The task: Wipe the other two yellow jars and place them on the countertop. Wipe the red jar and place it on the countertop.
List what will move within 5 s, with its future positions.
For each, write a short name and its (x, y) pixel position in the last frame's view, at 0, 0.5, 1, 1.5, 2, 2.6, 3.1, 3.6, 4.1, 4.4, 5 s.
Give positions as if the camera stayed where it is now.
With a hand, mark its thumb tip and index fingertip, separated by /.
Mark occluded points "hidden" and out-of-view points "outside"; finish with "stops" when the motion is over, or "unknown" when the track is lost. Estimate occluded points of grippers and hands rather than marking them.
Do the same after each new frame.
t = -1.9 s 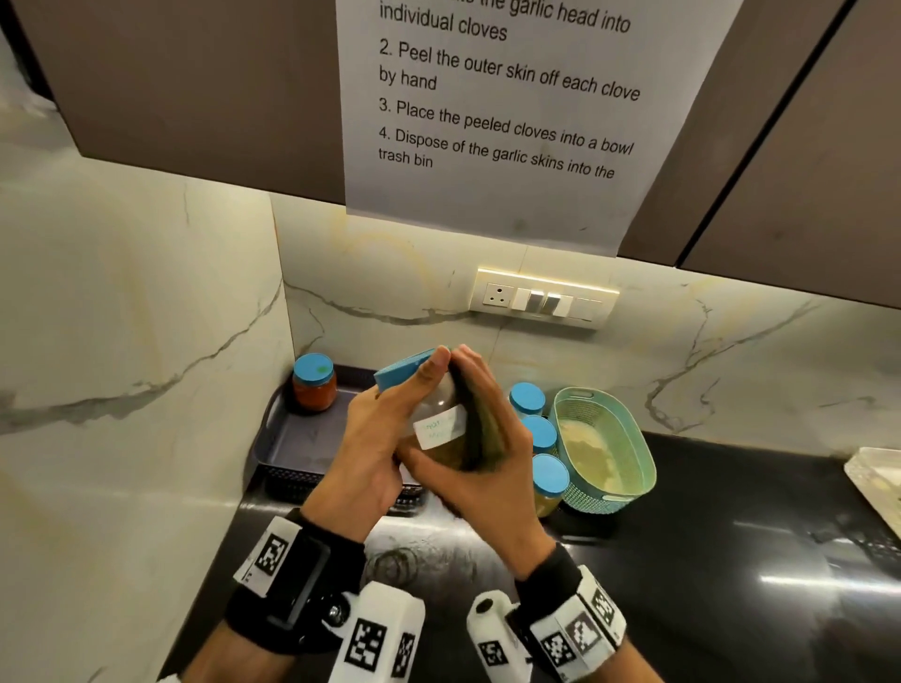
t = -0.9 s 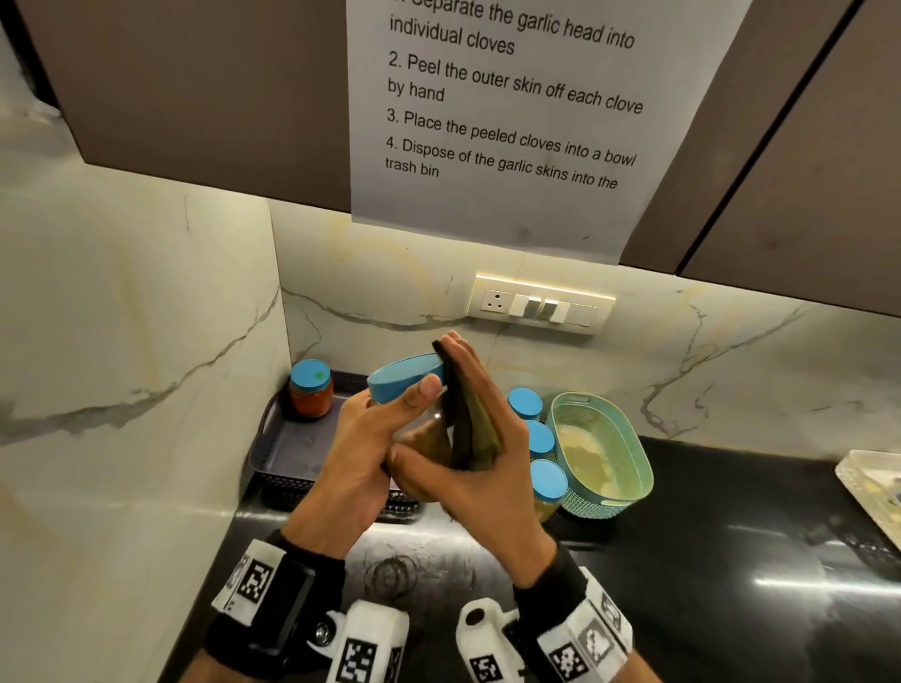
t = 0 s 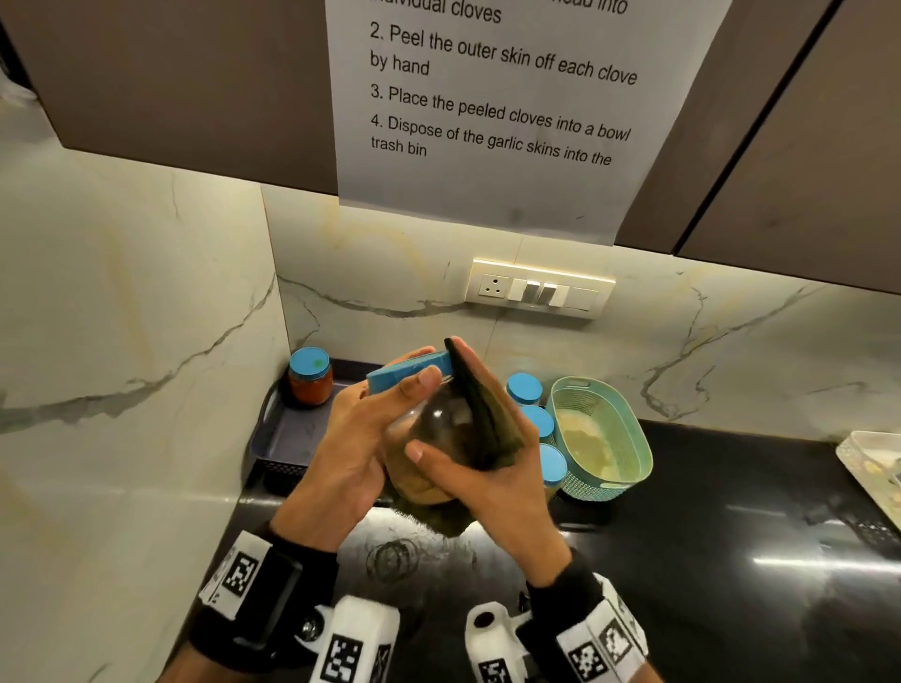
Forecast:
yellow-brown spice jar with blue lid: (425, 425) (406, 386) (419, 359) (406, 361) (433, 374) (541, 479) (562, 513) (556, 519) stops
red spice jar with blue lid: (310, 377) (310, 377) (310, 377) (310, 377) (310, 377) (310, 377) (310, 377) (310, 377) (310, 377) (315, 372) (334, 372)
dark green cloth: (479, 430) (462, 442) (422, 470) (440, 454) (433, 484) (520, 559) (639, 558) (595, 515) (452, 476) (399, 448) (398, 473)
left hand: (432, 387)/(434, 366) (412, 346)/(410, 332) (426, 328)/(395, 302) (429, 359)/(374, 312) (465, 386)/(419, 330) (570, 480)/(535, 427) (597, 534)/(554, 494) (570, 530)/(542, 495) (384, 467)/(377, 464) (327, 398)/(309, 376) (342, 385)/(323, 357)
right hand: (419, 447)/(451, 365) (433, 429)/(444, 374) (458, 354)/(414, 351) (505, 385)/(456, 380) (473, 409)/(424, 404) (575, 455)/(536, 452) (669, 501)/(634, 501) (624, 460)/(599, 457) (467, 436)/(452, 432) (410, 407)/(399, 407) (414, 426)/(403, 428)

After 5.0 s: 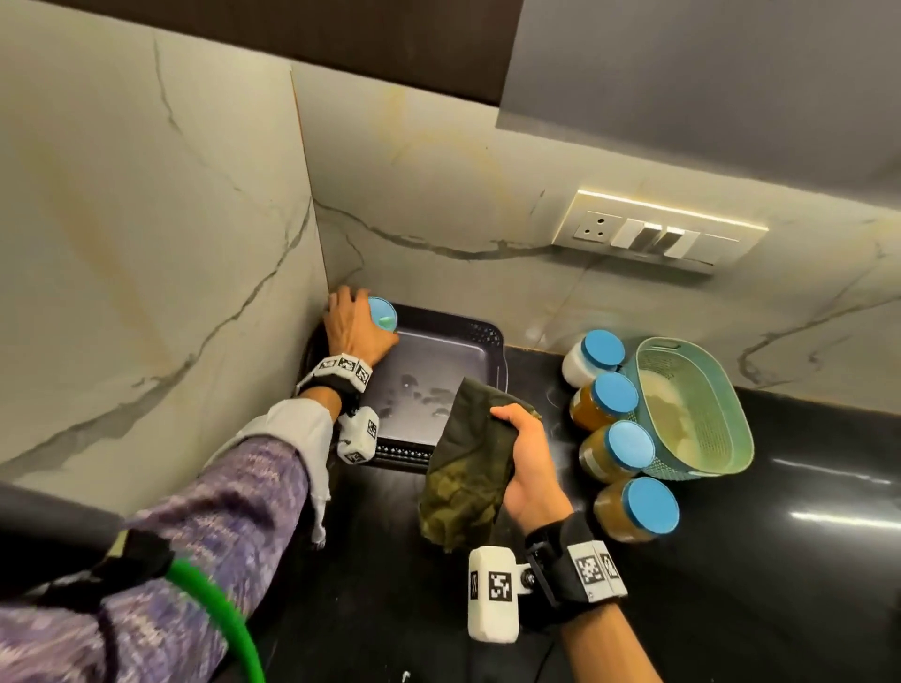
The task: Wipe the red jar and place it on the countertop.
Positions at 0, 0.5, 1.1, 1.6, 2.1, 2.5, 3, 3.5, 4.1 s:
red spice jar with blue lid: (379, 318) (446, 499) (449, 524) (448, 528) (440, 527) (438, 525) (449, 520) (452, 516) (467, 487)
dark green cloth: (469, 465) (533, 466) (475, 540) (478, 535) (468, 534) (454, 541) (467, 539) (472, 522) (523, 500)
left hand: (392, 339)/(369, 304) (467, 540)/(440, 456) (474, 566)/(463, 503) (459, 544)/(465, 507) (466, 551)/(462, 502) (465, 551)/(462, 506) (474, 554)/(464, 502) (476, 555)/(462, 501) (478, 506)/(487, 445)
right hand: (489, 411)/(473, 408) (523, 482)/(508, 449) (486, 572)/(466, 519) (453, 584)/(434, 527) (466, 574)/(444, 514) (464, 585)/(443, 521) (477, 572)/(459, 513) (476, 547)/(449, 506) (503, 532)/(482, 493)

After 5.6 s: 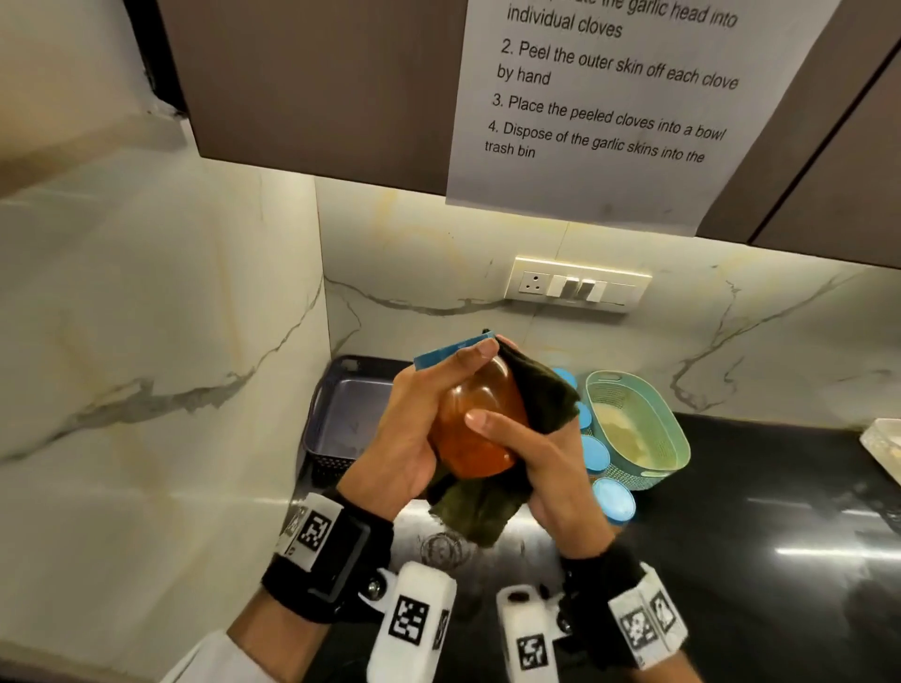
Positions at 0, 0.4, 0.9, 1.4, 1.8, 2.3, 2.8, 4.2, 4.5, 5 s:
red spice jar with blue lid: (473, 408) (461, 408) (464, 403) (500, 411) (485, 397) (467, 405) (491, 417) (501, 404) (480, 403) (484, 394)
dark green cloth: (514, 444) (521, 388) (511, 400) (503, 505) (547, 405) (509, 421) (499, 502) (515, 490) (519, 421) (529, 399)
left hand: (495, 359)/(488, 353) (488, 351)/(478, 349) (483, 351)/(474, 351) (499, 364)/(501, 356) (505, 358)/(488, 337) (500, 353)/(477, 351) (512, 358)/(514, 361) (525, 359)/(507, 341) (513, 358)/(508, 350) (507, 335)/(491, 347)
right hand: (479, 421)/(505, 353) (465, 396)/(490, 339) (445, 429)/(494, 344) (509, 420)/(510, 366) (466, 422)/(527, 348) (460, 432)/(511, 354) (500, 415)/(510, 351) (512, 426)/(527, 349) (470, 422)/(514, 350) (467, 422)/(513, 340)

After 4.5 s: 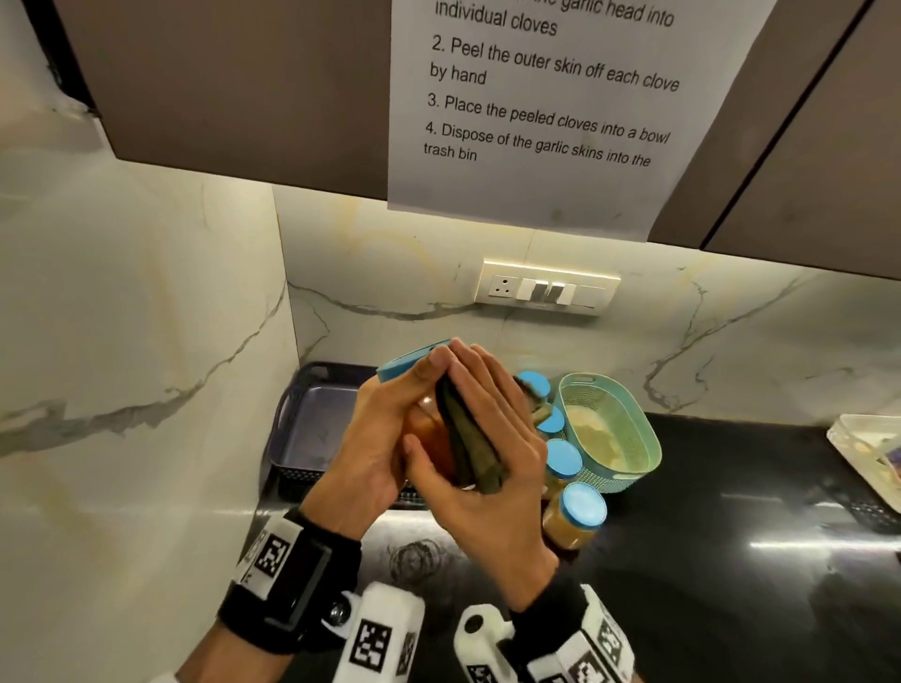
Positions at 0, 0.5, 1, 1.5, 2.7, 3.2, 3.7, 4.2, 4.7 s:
red spice jar with blue lid: (429, 415) (437, 406) (470, 416) (467, 402) (456, 382) (465, 382) (452, 357) (444, 325) (478, 426)
dark green cloth: (470, 434) (484, 409) (483, 497) (520, 419) (510, 400) (535, 380) (525, 384) (429, 433) (495, 481)
left hand: (457, 370)/(462, 359) (456, 345)/(449, 355) (458, 365)/(473, 364) (518, 343)/(507, 342) (495, 321)/(463, 340) (502, 326)/(492, 319) (478, 312)/(458, 317) (487, 303)/(423, 272) (518, 422)/(484, 378)
right hand: (420, 435)/(465, 360) (420, 435)/(467, 349) (494, 408)/(495, 350) (472, 429)/(507, 351) (464, 423)/(497, 356) (495, 377)/(511, 323) (523, 370)/(513, 330) (473, 357)/(426, 349) (537, 401)/(502, 390)

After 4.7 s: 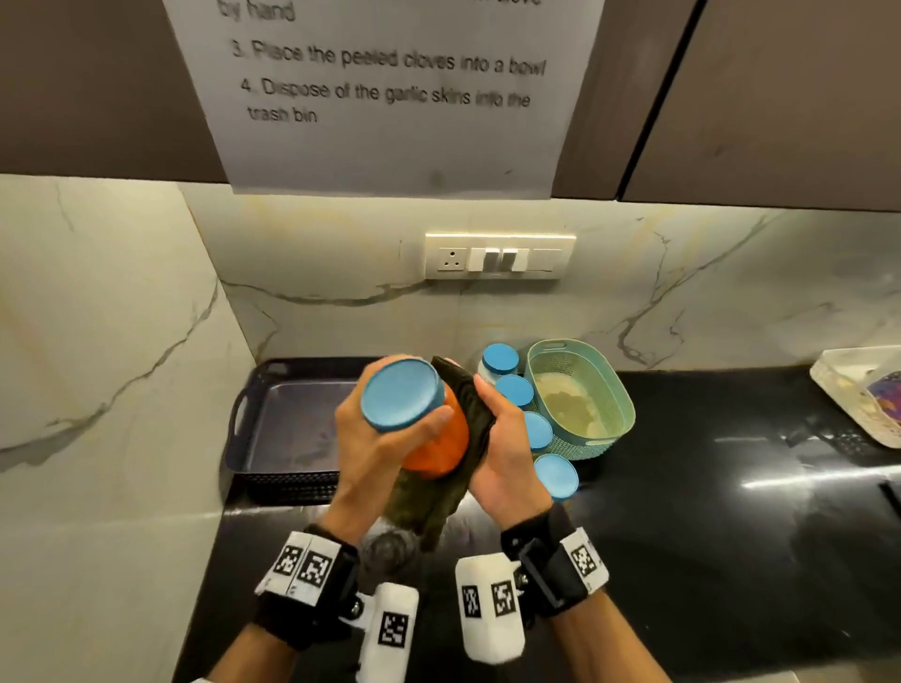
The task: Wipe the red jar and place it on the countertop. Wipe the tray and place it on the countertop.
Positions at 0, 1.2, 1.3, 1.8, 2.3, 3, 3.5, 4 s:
red spice jar with blue lid: (420, 417) (546, 531) (550, 531) (571, 533) stops
dark green cloth: (443, 472) (596, 517) (569, 515) (420, 508) (439, 469) (379, 543) (331, 525) (369, 516)
dark purple plastic tray: (298, 425) (298, 425) (298, 425) (330, 434) (373, 513) (386, 515) (382, 500) (393, 505)
left hand: (442, 414)/(412, 368) (570, 549)/(540, 497) (521, 534)/(500, 493) (360, 509)/(351, 491) (327, 539)/(317, 511) (265, 560)/(261, 553) (263, 567)/(257, 558) (285, 560)/(273, 550)
right hand: (481, 383)/(446, 375) (601, 456)/(586, 457) (577, 445)/(564, 442) (438, 464)/(427, 455) (435, 441)/(429, 442) (346, 596)/(336, 589) (300, 516)/(295, 502) (331, 562)/(318, 539)

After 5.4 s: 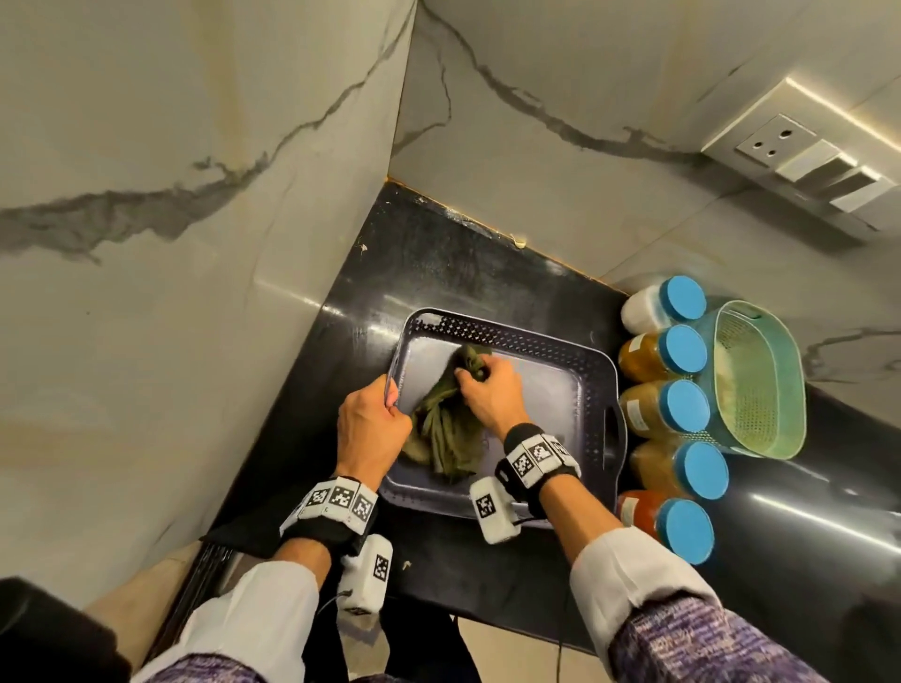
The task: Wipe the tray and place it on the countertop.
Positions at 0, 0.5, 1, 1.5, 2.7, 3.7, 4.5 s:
dark green cloth: (446, 415) (422, 404) (440, 472) (421, 470) (411, 354) (420, 396) (428, 436)
dark purple plastic tray: (503, 418) (506, 399) (489, 403) (461, 404) (470, 391) (455, 389) (458, 389)
left hand: (381, 417)/(383, 411) (382, 427)/(386, 420) (393, 407)/(353, 384) (378, 378)/(367, 383) (379, 383)/(374, 387) (340, 408)/(337, 372) (354, 397)/(343, 366)
right hand: (457, 373)/(460, 370) (405, 369)/(408, 363) (414, 447)/(396, 422) (396, 430)/(385, 401) (422, 308)/(424, 297) (419, 414)/(415, 384) (414, 411)/(401, 388)

